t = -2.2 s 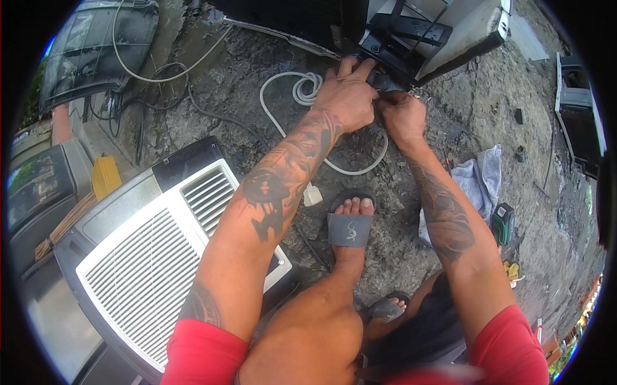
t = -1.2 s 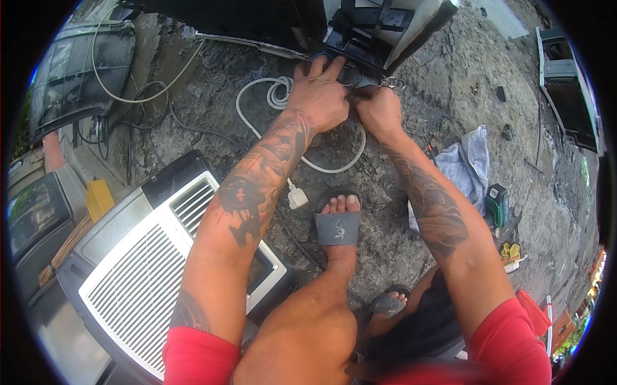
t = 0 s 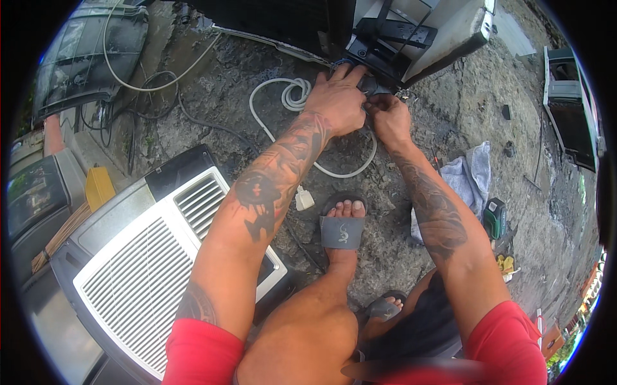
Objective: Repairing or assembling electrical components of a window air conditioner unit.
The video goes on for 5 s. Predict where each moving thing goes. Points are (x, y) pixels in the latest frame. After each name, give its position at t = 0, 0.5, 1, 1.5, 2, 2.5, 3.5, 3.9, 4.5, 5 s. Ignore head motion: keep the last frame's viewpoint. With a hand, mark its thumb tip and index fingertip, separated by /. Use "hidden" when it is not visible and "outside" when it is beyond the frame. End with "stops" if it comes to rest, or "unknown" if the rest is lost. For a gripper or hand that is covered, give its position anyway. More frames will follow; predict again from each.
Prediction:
metal control box with capacitor: (367, 85) (368, 84) (370, 85) (372, 84) (370, 82) (370, 86) (379, 92) (361, 109) (377, 91) (369, 98)
left hand: (358, 111)/(361, 101) (360, 108)/(366, 95) (363, 102)/(363, 93) (366, 101)/(365, 92) (366, 101)/(364, 94) (367, 99)/(366, 93) (367, 88)/(371, 76) (361, 86)/(365, 70) (374, 95)/(374, 80) (365, 94)/(365, 85)

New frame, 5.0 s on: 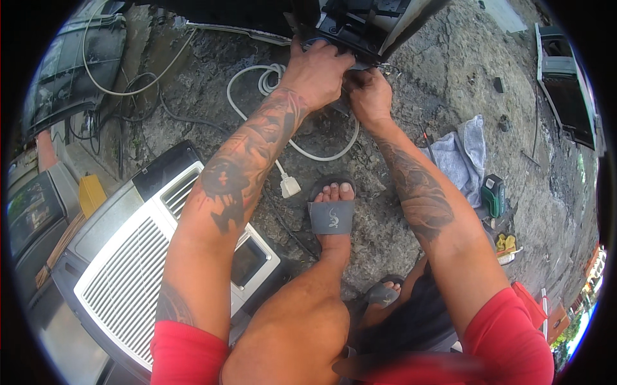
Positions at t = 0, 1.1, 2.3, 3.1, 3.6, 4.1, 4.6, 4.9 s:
green cordless drill: (492, 197) (492, 197) (451, 216) (465, 194) (464, 177) (457, 177) (459, 162) (480, 90)
right hand: (347, 80)/(349, 76) (351, 80)/(352, 79) (471, 220)/(465, 199) (463, 195)/(464, 170) (444, 189)/(447, 164) (442, 184)/(446, 169) (444, 181)/(447, 152) (443, 112)/(442, 73)

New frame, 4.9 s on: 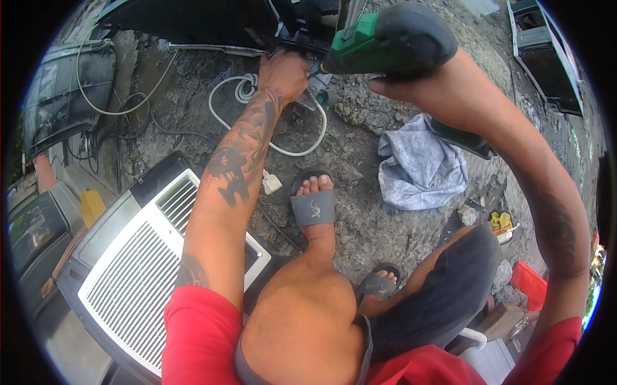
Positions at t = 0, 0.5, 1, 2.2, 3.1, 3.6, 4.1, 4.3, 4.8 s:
green cordless drill: (381, 46) (292, 31) (247, 43) (396, 118) (454, 153) (439, 172) stops
metal control box with capacitor: (317, 79) (315, 81) (312, 82) (269, 86) (310, 71) (288, 77) (275, 92) stops
black-sleeved wire bundle: (347, 64) (347, 64) (347, 64) (347, 64) (347, 64) (347, 64) (352, 68) (355, 66) (359, 67)
left hand: (303, 76)/(305, 73) (300, 75)/(301, 69) (292, 78)/(297, 73) (350, 209)/(345, 197) (316, 81)/(294, 51) (330, 97)/(317, 80) (327, 71)/(327, 68) (329, 73)/(330, 74) (299, 83)/(295, 76)
right hand: (383, 85)/(377, 51) (352, 58)/(360, 54) (326, 68)/(322, 49) (444, 122)/(427, 78) (472, 172)/(469, 139) (360, 67)/(370, 51) (365, 74)/(368, 79) (366, 74)/(369, 80) (374, 76)/(379, 74)

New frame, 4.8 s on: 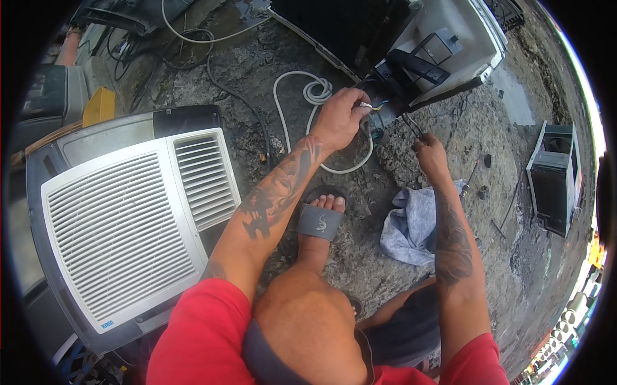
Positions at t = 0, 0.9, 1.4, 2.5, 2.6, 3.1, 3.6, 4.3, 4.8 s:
colored wires with white connectors: (370, 106) (362, 102) (351, 104) hidden hidden hidden hidden hidden (395, 121)
left hand: (370, 115)/(370, 107) (367, 83)/(346, 70) (350, 107)/(346, 104) (352, 57)/(404, 55) (352, 58)/(404, 56) (352, 60)/(401, 56) (383, 69)/(394, 62) (394, 59)/(409, 63) (389, 79)/(398, 76)
right hand: (418, 139)/(420, 138) (411, 141)/(405, 151) (416, 140)/(413, 151) (420, 147)/(415, 157) (420, 147)/(416, 157) (419, 150)/(415, 161) (419, 154)/(414, 165) (418, 152)/(413, 164) (423, 149)/(418, 161)

